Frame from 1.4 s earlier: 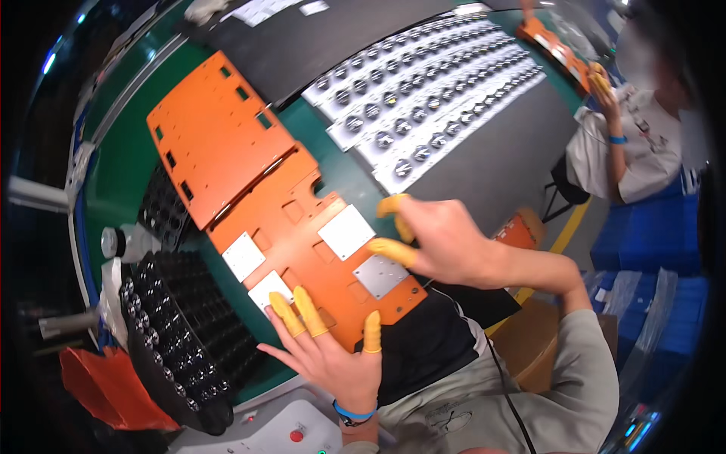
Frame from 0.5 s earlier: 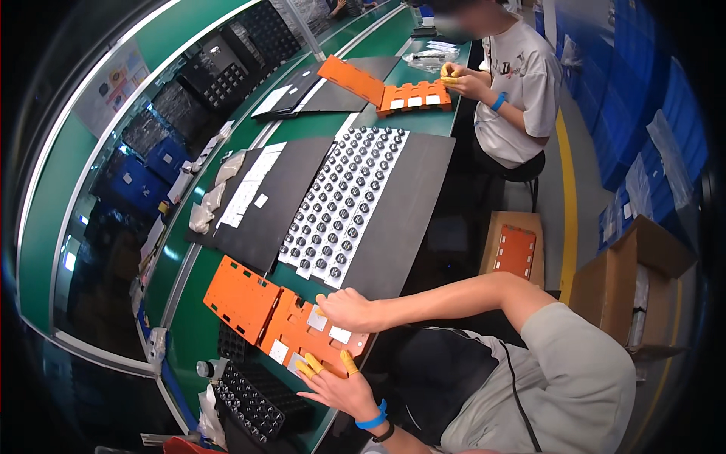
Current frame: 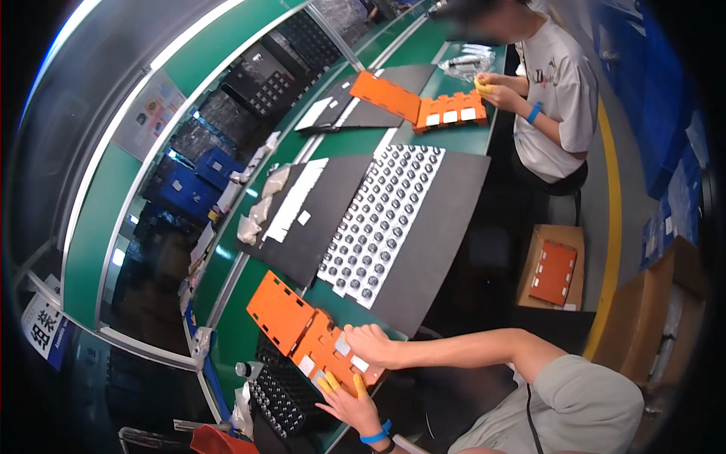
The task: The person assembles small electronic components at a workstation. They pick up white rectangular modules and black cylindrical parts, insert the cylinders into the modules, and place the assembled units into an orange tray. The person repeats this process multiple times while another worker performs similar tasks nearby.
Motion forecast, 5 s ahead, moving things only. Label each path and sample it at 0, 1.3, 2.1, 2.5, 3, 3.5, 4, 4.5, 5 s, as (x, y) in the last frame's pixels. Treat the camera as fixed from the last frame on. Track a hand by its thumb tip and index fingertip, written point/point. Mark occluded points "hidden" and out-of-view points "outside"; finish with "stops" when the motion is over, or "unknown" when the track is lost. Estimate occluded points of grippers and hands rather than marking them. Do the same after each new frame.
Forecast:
white square module with black cylinder: (360, 363) (360, 363) (368, 357) (369, 357) (349, 360) (439, 245) (461, 203) (461, 162) (455, 159)
right hand: (354, 344)/(354, 338) (362, 332)/(368, 330) (368, 347)/(388, 343) (367, 348)/(385, 347) (348, 351)/(364, 345) (448, 244)/(445, 239) (466, 184)/(466, 174) (458, 166)/(459, 156) (425, 179)/(419, 164)

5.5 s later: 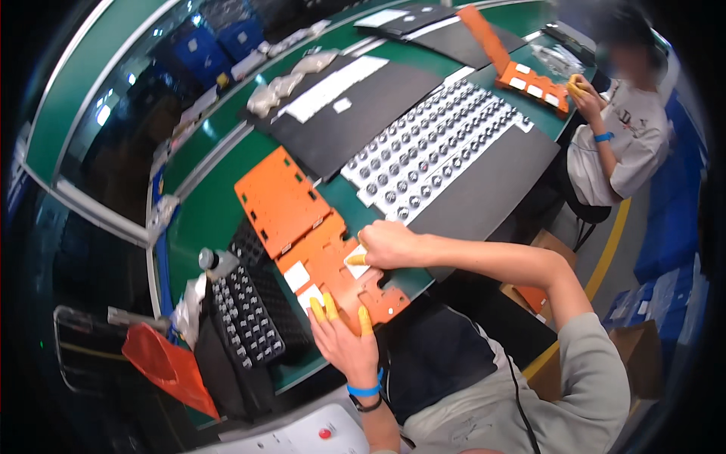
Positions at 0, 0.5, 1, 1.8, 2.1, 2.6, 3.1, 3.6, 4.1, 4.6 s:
white square module with black cylinder: (357, 262) (450, 233) (514, 158) (517, 150) (521, 128) stops
right hand: (354, 264)/(379, 250) (451, 240)/(456, 224) (522, 166)/(519, 152) (514, 152)/(518, 143) (519, 131)/(523, 122) (519, 130)/(523, 121) (514, 130)/(529, 110) (513, 129)/(525, 112) (514, 125)/(528, 108) (519, 125)/(532, 111)

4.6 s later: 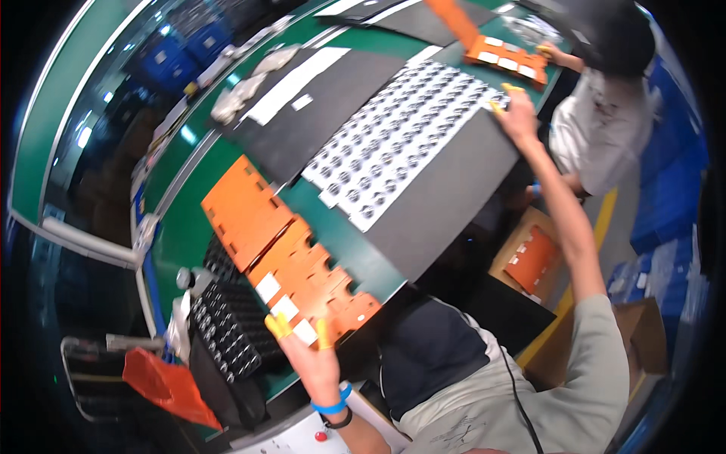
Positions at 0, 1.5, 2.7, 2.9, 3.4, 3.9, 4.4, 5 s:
white square module with black cylinder: (285, 309) (285, 309) (412, 290) (444, 215) (493, 112) stops
white square module with black cylinder: (304, 331) (304, 331) (417, 336) (402, 325) (339, 326) (337, 334) stops
left hand: (321, 322)/(281, 313) (286, 316)/(284, 323) (404, 289)/(421, 278) (374, 279)/(400, 278) (308, 293)/(319, 278) (300, 301)/(314, 287) (299, 307)/(315, 291) (307, 304)/(319, 289)
right hand: (495, 103)/(508, 86) (495, 96)/(499, 82) (426, 293)/(430, 263) (449, 222)/(457, 200) (494, 118)/(495, 106) (494, 112)/(496, 101) (488, 110)/(510, 83) (489, 111)/(507, 82)

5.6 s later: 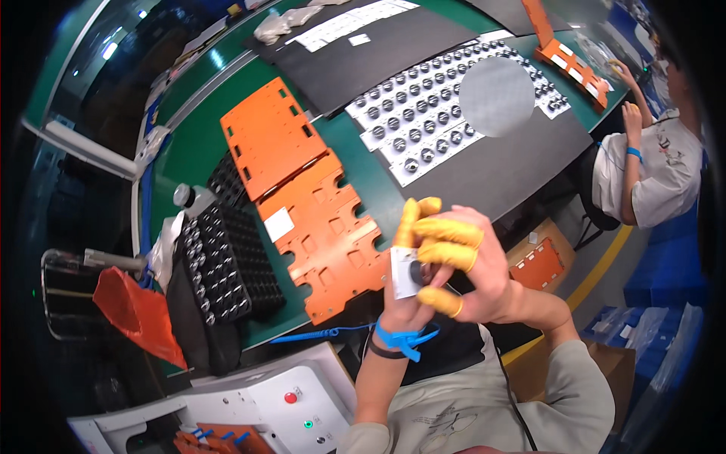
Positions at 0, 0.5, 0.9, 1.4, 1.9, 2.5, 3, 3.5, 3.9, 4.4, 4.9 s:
white square module with black cylinder: (410, 272) (532, 144) (545, 117) stops
white square module with black cylinder: (279, 224) (279, 224) (278, 223) (278, 222) (281, 216) (407, 284) (548, 139) (539, 119) stops
left hand: (405, 221)/(428, 200) (347, 209)/(310, 200) (311, 211)/(275, 211) (285, 222)/(258, 221) (272, 221)/(251, 203) (395, 272)/(386, 226) (389, 246)/(339, 213) (375, 246)/(329, 222) (373, 245)/(328, 222) (374, 245)/(334, 222) (387, 250)/(334, 223)
right hand: (420, 295)/(430, 248) (535, 156)/(539, 140) (548, 124)/(547, 110) (547, 114)/(550, 98) (556, 116)/(557, 103) (419, 294)/(427, 259) (541, 143)/(546, 133) (534, 122)/(540, 113) (555, 129)/(561, 113) (556, 128)/(562, 115) (379, 53)/(373, 36)

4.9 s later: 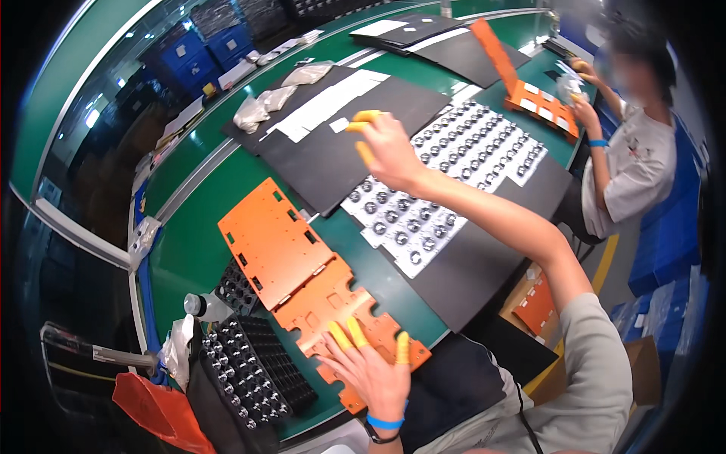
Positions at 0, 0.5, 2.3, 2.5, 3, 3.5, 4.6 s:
bunch of flat white square plates: (293, 127) (285, 128) (312, 159) (312, 159) (298, 173) hidden (287, 172)
left hand: (403, 337)/(350, 322) (424, 353)/(364, 340) (412, 337)/(361, 327) (412, 338)/(357, 326) (411, 334)/(357, 322) (409, 327)/(358, 315) (408, 335)/(356, 322)
right hand: (365, 146)/(356, 128) (278, 135)/(294, 114) (284, 177)/(281, 170) (287, 163)/(282, 157) (301, 181)/(305, 161) (304, 165)/(301, 158) (292, 179)/(291, 174)

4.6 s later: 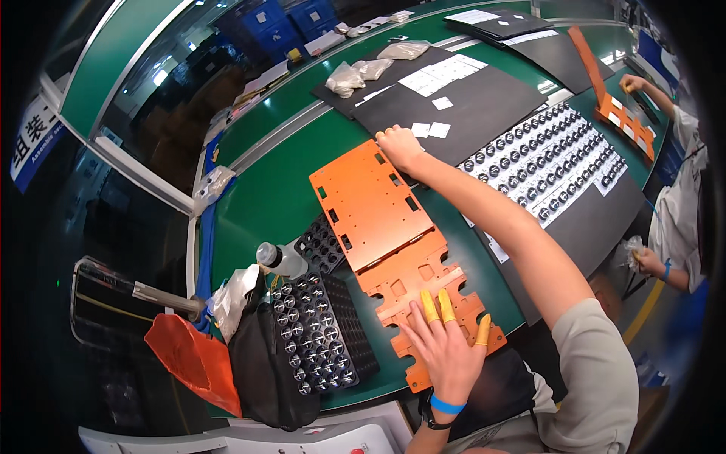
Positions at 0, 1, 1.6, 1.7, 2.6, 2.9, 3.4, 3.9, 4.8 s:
bunch of flat white square plates: (388, 137) (398, 152) (417, 128) (416, 129) (424, 115) (428, 108) (431, 353) (430, 353) (441, 375)
left hand: (484, 319)/(438, 297) (481, 317)/(438, 294) (488, 321)/(444, 300) (488, 322)/(444, 300) (491, 327)/(446, 300) (491, 323)/(445, 296) (395, 325)/(418, 294) (397, 324)/(421, 325) (414, 326)/(440, 305)
right hand: (387, 147)/(386, 142) (399, 163)/(404, 158) (422, 126)/(420, 124) (423, 131)/(422, 128) (417, 127)/(411, 118) (422, 115)/(417, 104) (440, 357)/(427, 341) (427, 133)/(426, 119) (443, 286)/(408, 274)

